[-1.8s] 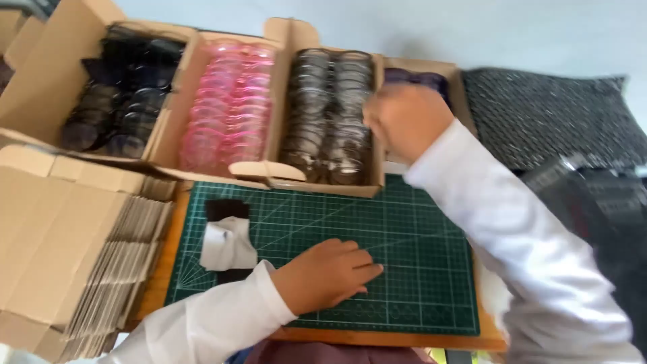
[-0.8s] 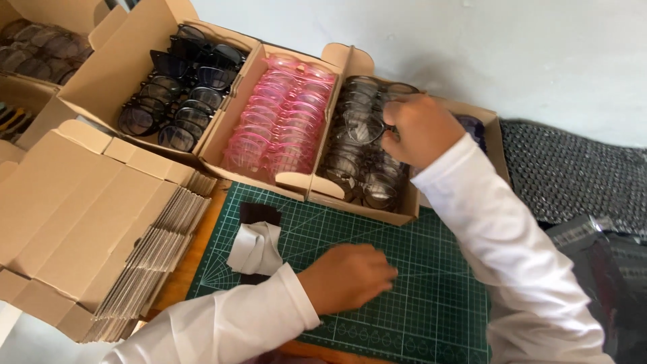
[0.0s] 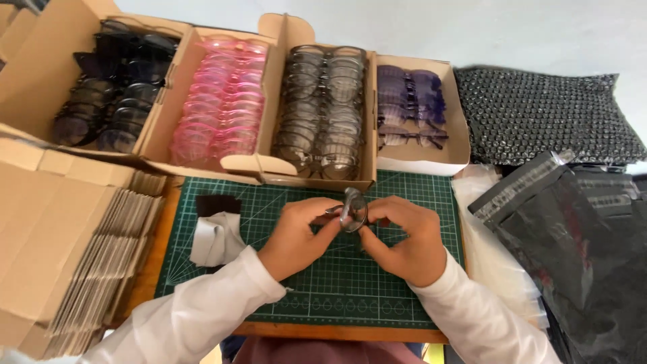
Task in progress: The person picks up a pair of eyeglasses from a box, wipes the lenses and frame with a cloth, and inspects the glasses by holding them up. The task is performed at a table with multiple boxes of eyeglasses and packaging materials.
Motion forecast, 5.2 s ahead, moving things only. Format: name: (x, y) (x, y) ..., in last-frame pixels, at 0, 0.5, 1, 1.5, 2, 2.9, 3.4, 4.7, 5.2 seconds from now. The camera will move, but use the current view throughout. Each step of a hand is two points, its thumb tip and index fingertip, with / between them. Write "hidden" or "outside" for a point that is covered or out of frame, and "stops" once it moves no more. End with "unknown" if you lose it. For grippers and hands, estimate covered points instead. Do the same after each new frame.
gray translucent eyeglasses: (354, 211) (372, 214) (354, 219) (360, 233) (343, 217) (355, 242) (350, 221) (347, 231) (362, 205)
left hand: (347, 217)/(357, 209) (348, 215)/(353, 211) (338, 221)/(337, 222) (341, 229)/(346, 230) (290, 220)/(297, 219) (303, 210)/(303, 172) (279, 178)/(284, 146) (309, 264)/(312, 258) (348, 267)/(354, 259)
right hand: (360, 222)/(362, 224) (364, 226)/(359, 214) (375, 219)/(368, 218) (376, 227)/(367, 226) (388, 227)/(381, 221) (421, 200)/(407, 200) (404, 199)/(383, 189) (409, 212)/(401, 195) (358, 298)/(360, 253)

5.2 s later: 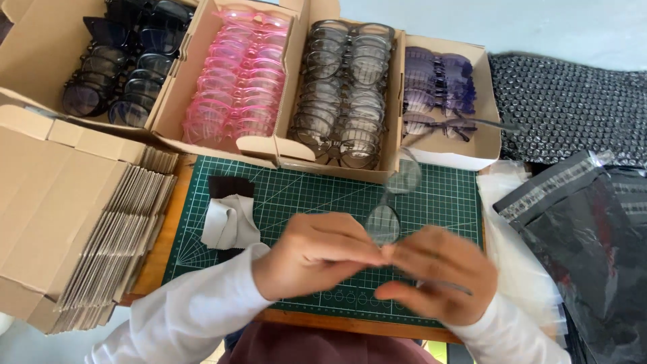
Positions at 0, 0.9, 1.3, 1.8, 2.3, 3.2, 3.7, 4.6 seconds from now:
gray translucent eyeglasses: (392, 197) (377, 191) (373, 176) (376, 227) (366, 232) (374, 171) (376, 169) (370, 169)
left hand: (374, 262)/(383, 256) (322, 174)/(327, 164) (309, 175)/(321, 180) (326, 211)/(325, 193) (309, 173)/(321, 129) (320, 183)/(318, 172) (321, 183)/(312, 174) (310, 178)/(300, 167)
right hand: (381, 295)/(389, 249) (468, 247)/(452, 248) (469, 223)/(459, 216) (475, 203)/(462, 208) (435, 177)/(424, 188) (465, 200)/(462, 198) (469, 191)/(464, 186) (473, 192)/(467, 187)

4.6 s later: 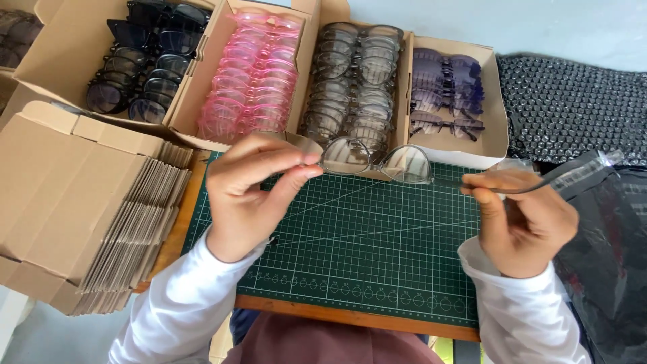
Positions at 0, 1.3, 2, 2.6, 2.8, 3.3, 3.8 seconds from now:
gray translucent eyeglasses: (377, 163) (393, 227) (399, 199) (350, 215) (321, 219) (213, 223) (202, 188)
left hand: (320, 170)/(311, 159) (327, 188)/(333, 126) (375, 282)/(388, 262) (324, 222)/(310, 223) (277, 197)/(244, 142) (135, 218)/(134, 213) (147, 219)/(146, 213)
right hand: (478, 186)/(472, 181) (462, 167)/(445, 172) (379, 287)/(389, 264) (424, 261)/(426, 251) (428, 263)/(410, 237) (272, 215)/(275, 199) (264, 206)/(270, 207)

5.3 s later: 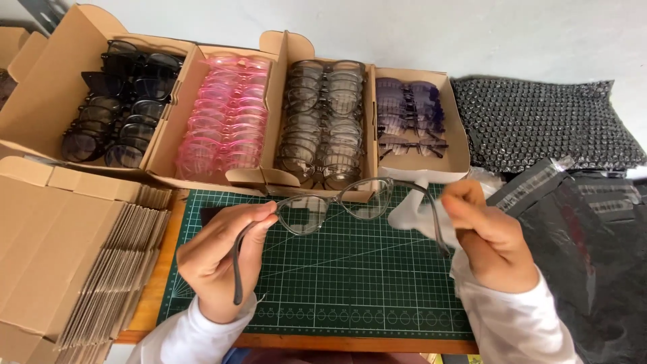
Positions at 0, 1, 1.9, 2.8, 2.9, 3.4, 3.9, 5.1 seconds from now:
gray translucent eyeglasses: (337, 202) (349, 212) (375, 225) (384, 229) (389, 235) (382, 235) (393, 234) (391, 232)
light gray cleaning cloth: (420, 212) (428, 217) (416, 218) (433, 219) (431, 225) (407, 225) (430, 222) (431, 219)
left hand: (277, 221)/(266, 210) (289, 231)/(278, 220) (321, 284)/(334, 270) (332, 294)/(336, 292) (331, 298)/(337, 296) (334, 296)/(345, 290) (341, 288)/(349, 281) (333, 272)/(344, 265)
right hand: (458, 223)/(450, 199) (491, 196)/(426, 189) (401, 219)/(412, 222) (398, 245)/(501, 213) (497, 218)/(470, 240) (391, 232)/(426, 168) (430, 203)/(453, 182) (417, 211)/(452, 171)

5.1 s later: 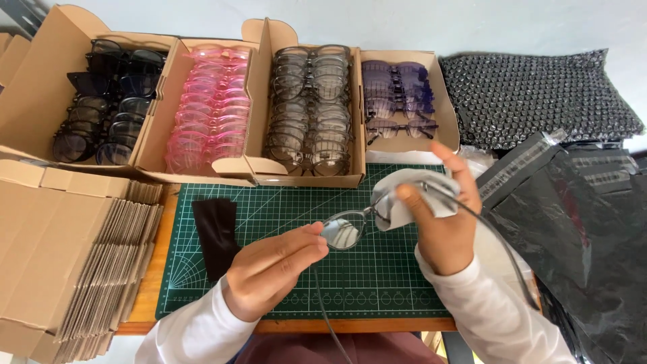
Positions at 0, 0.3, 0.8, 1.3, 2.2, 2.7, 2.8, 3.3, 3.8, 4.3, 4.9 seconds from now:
gray translucent eyeglasses: (370, 212) (361, 209) (363, 210) (366, 209) (362, 210) (357, 213) (357, 215) (357, 208) (362, 203) (367, 186) (359, 178)
light gray cleaning cloth: (409, 197) (403, 198) (392, 202) (390, 205) (381, 206) (375, 219) (375, 228) (379, 210) (387, 196) (404, 177) (389, 177)
left hand: (314, 254)/(323, 246) (307, 247)/(313, 238) (308, 243)/(312, 233) (311, 246)/(315, 236) (312, 244)/(315, 235) (304, 244)/(313, 234) (299, 245)/(309, 235) (303, 242)/(310, 234) (305, 236)/(318, 226) (310, 210)/(326, 212) (306, 200)/(320, 203)
right hand: (397, 191)/(432, 149) (397, 188)/(428, 152) (377, 200)/(408, 159) (379, 199)/(401, 162) (370, 200)/(380, 191) (365, 209)/(365, 205) (366, 220)/(360, 214) (372, 209)/(374, 193) (383, 194)/(392, 180) (400, 171)/(412, 157) (376, 172)/(389, 159)

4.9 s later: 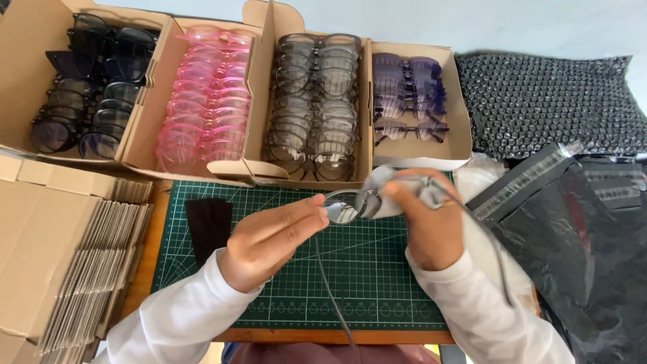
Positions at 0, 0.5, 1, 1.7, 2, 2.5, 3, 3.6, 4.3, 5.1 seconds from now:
gray translucent eyeglasses: (368, 194) (357, 188) (354, 174) (383, 188) (398, 205) (393, 199) (392, 205) (399, 207) (386, 203) (385, 197)
light gray cleaning cloth: (398, 190) (402, 188) (359, 218) (379, 215) (390, 225) (381, 219) (377, 224) (385, 225) (374, 229) (371, 219)
left hand: (312, 221)/(326, 225) (300, 213)/(315, 214) (302, 219)/(315, 221) (335, 252)/(336, 237) (353, 265)/(350, 258) (354, 258)/(354, 256) (357, 269)/(350, 265) (349, 268)/(352, 266) (347, 271)/(352, 276) (353, 262)/(351, 267)
right hand: (385, 184)/(399, 171) (407, 188)/(409, 169) (386, 246)/(365, 177) (369, 222)/(383, 164) (369, 223)/(406, 168) (360, 222)/(358, 215) (351, 239)/(349, 232) (364, 229)/(362, 226) (362, 232)/(356, 234) (366, 222)/(360, 212)

